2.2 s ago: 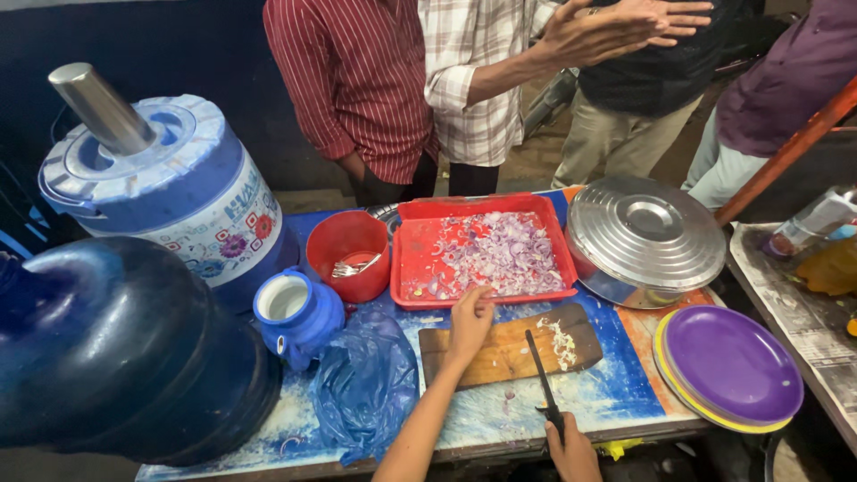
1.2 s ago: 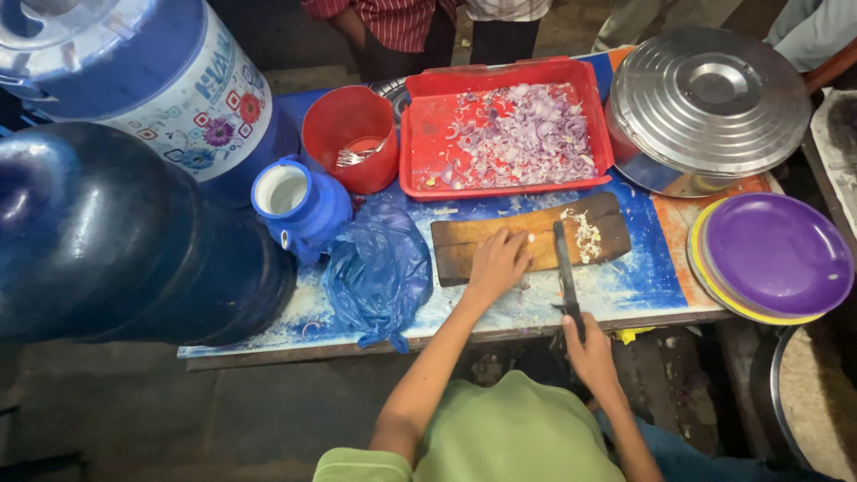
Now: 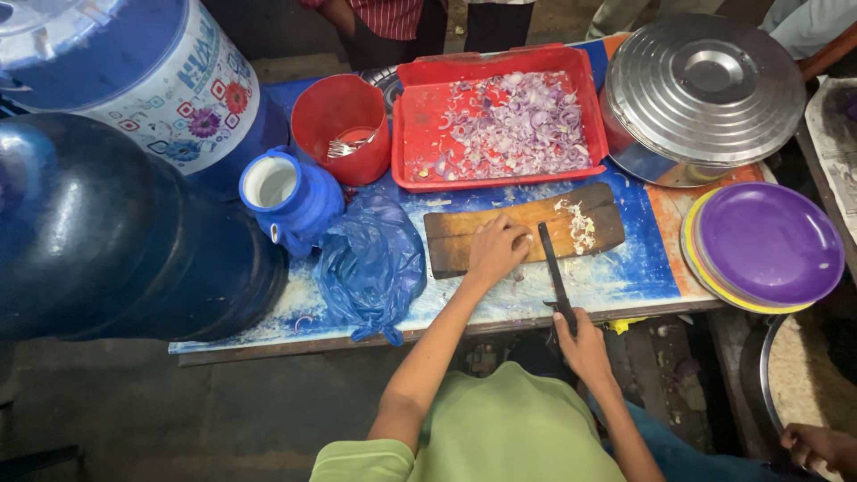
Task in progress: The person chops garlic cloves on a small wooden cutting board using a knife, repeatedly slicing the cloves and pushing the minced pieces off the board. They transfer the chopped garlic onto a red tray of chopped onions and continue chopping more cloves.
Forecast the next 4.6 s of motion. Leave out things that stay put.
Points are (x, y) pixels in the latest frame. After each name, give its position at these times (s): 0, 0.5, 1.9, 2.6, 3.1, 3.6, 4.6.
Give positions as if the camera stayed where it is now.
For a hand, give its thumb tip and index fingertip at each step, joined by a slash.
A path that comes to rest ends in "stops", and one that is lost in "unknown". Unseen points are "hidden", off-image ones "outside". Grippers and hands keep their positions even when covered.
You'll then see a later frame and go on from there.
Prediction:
black-handled knife: (557, 280) (559, 285) (556, 273) (556, 260) (554, 267) (555, 267) (543, 250)
left hand: (528, 241)/(527, 236) (526, 245)/(519, 240) (501, 131)/(500, 122) (542, 91)/(540, 87) (546, 81)/(547, 75) (522, 231)/(518, 225) (532, 240)/(521, 228)
right hand: (558, 316)/(565, 315) (559, 322)/(566, 318) (559, 306)/(565, 306) (556, 285)/(562, 282) (556, 303)/(564, 299) (559, 306)/(565, 305) (550, 295)/(563, 280)

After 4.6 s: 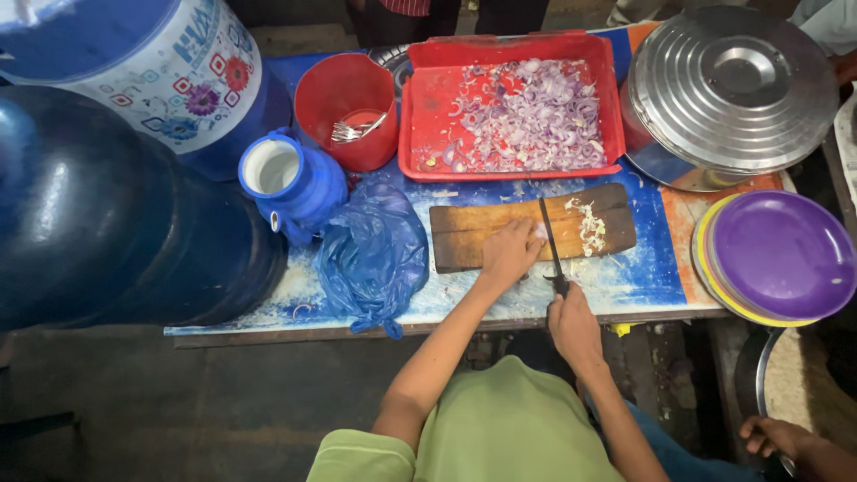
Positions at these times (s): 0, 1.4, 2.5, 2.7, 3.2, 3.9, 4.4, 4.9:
black-handled knife: (553, 250) (556, 259) (563, 260) (560, 258) (555, 258) (553, 257) (555, 265) (574, 273)
right hand: (557, 297)/(571, 283) (566, 305)/(580, 294) (568, 309)/(582, 294) (565, 305)/(578, 291) (558, 304)/(571, 291) (558, 305)/(571, 291) (561, 314)/(579, 297) (581, 326)/(596, 315)

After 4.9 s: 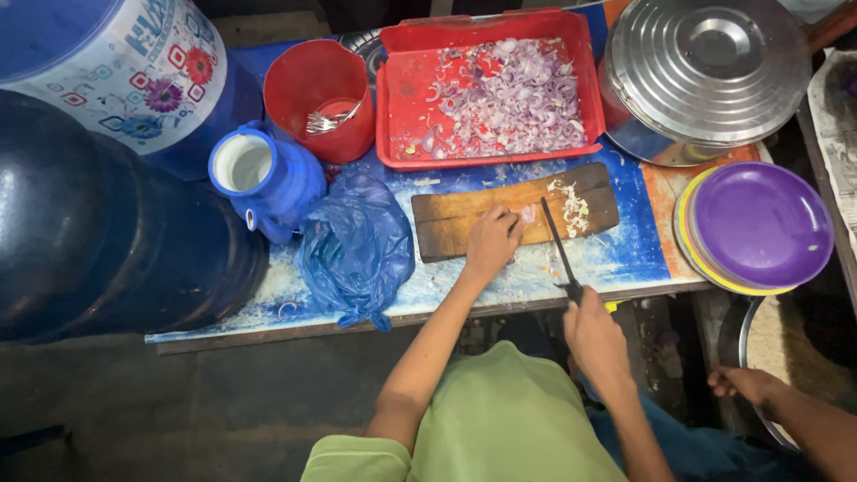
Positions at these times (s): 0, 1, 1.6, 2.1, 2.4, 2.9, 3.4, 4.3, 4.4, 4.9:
black-handled knife: (561, 253) (577, 282) (583, 281) (584, 278) (584, 282) (582, 289) (587, 292) (583, 303) (581, 302) (577, 292)
left hand: (522, 223)/(518, 222) (524, 220)/(519, 213) (523, 245)/(529, 237) (520, 242)/(527, 231) (520, 242)/(526, 231) (518, 234)/(524, 223) (519, 234)/(525, 223) (517, 251)/(528, 239) (514, 252)/(527, 240) (522, 236)/(524, 235)
right hand: (570, 306)/(584, 294) (583, 335)/(591, 320) (585, 331)/(595, 319) (585, 329)/(597, 316) (585, 332)/(597, 319) (582, 339)/(594, 328) (586, 343)/(597, 331) (584, 350)/(592, 340) (584, 350)/(593, 338) (583, 343)/(591, 333)

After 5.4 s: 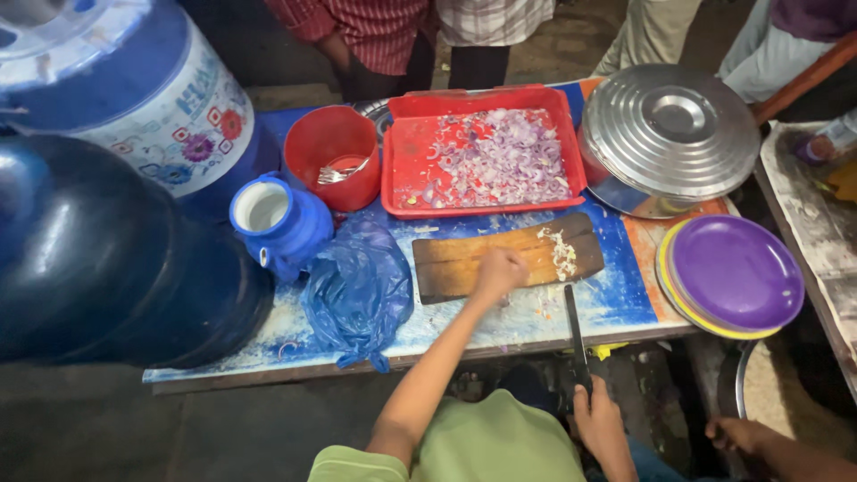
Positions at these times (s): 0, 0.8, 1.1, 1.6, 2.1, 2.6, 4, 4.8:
black-handled knife: (577, 339) (599, 346) (582, 323) (535, 266) (538, 263) (480, 292) (528, 276) (545, 325)
left hand: (524, 269)/(525, 268) (483, 128)/(483, 122) (479, 213)/(482, 204) (479, 272)/(475, 265) (478, 273)/(474, 265) (438, 246)/(442, 238) (446, 250)/(449, 245) (445, 251)/(449, 245)
right hand: (580, 390)/(588, 380) (596, 394)/(605, 383) (580, 367)/(587, 356) (539, 311)/(556, 284) (541, 313)/(556, 288) (501, 339)/(504, 313) (541, 321)/(543, 309) (560, 371)/(556, 374)

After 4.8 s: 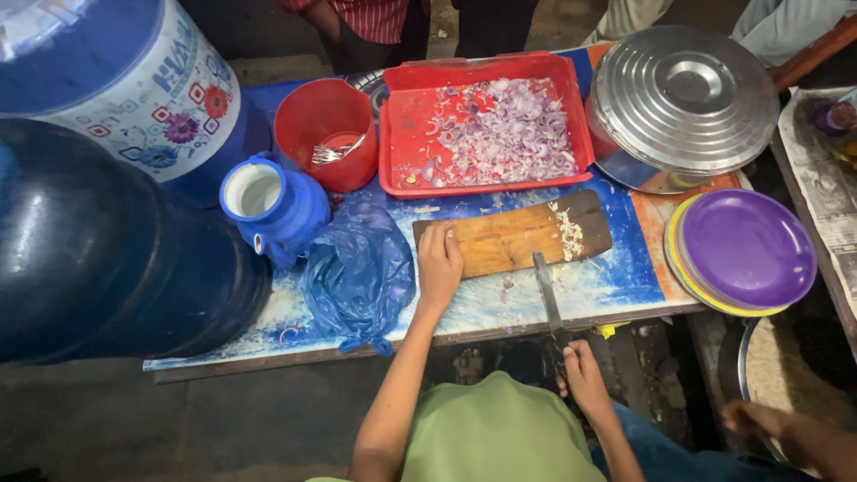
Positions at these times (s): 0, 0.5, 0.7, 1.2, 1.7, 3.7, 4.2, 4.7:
black-handled knife: (550, 305) (560, 322) (585, 313) (604, 320) (599, 318) hidden (602, 291) (549, 266)
pale pinkish clove piece: hidden hidden hidden hidden hidden hidden (495, 183) (500, 233)
left hand: (449, 233)/(453, 227) (451, 234)/(455, 228) (473, 253)/(473, 245) (533, 293)/(538, 280) (534, 296)/(536, 290) (506, 69)/(500, 69) (491, 180)/(493, 173) (500, 243)/(496, 231)
right hand: (566, 351)/(562, 354) (578, 372)/(575, 372) (595, 369)/(594, 365) (607, 373)/(605, 369) (602, 371)/(600, 366) unknown

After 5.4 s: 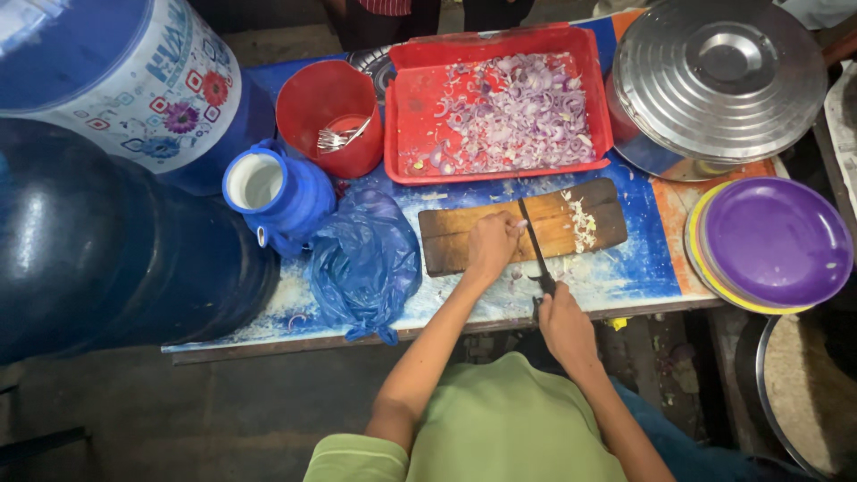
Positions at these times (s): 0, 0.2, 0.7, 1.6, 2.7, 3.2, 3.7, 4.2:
black-handled knife: (538, 252) (543, 270) (554, 290) (569, 268) (543, 278) (528, 261) (555, 265) (553, 269)
left hand: (523, 224)/(516, 226) (519, 224)/(511, 222) (500, 203)/(501, 197) (524, 238)/(519, 220) (513, 244)/(510, 236) (510, 243)/(509, 237) (514, 245)/(507, 234) (530, 238)/(525, 228)
right hand: (545, 298)/(558, 290) (553, 320)/(567, 311) (570, 342)/(581, 333) (569, 315)/(575, 304) (552, 326)/(565, 323) (536, 311)/(551, 304) (562, 317)/(576, 315) (555, 317)/(569, 311)

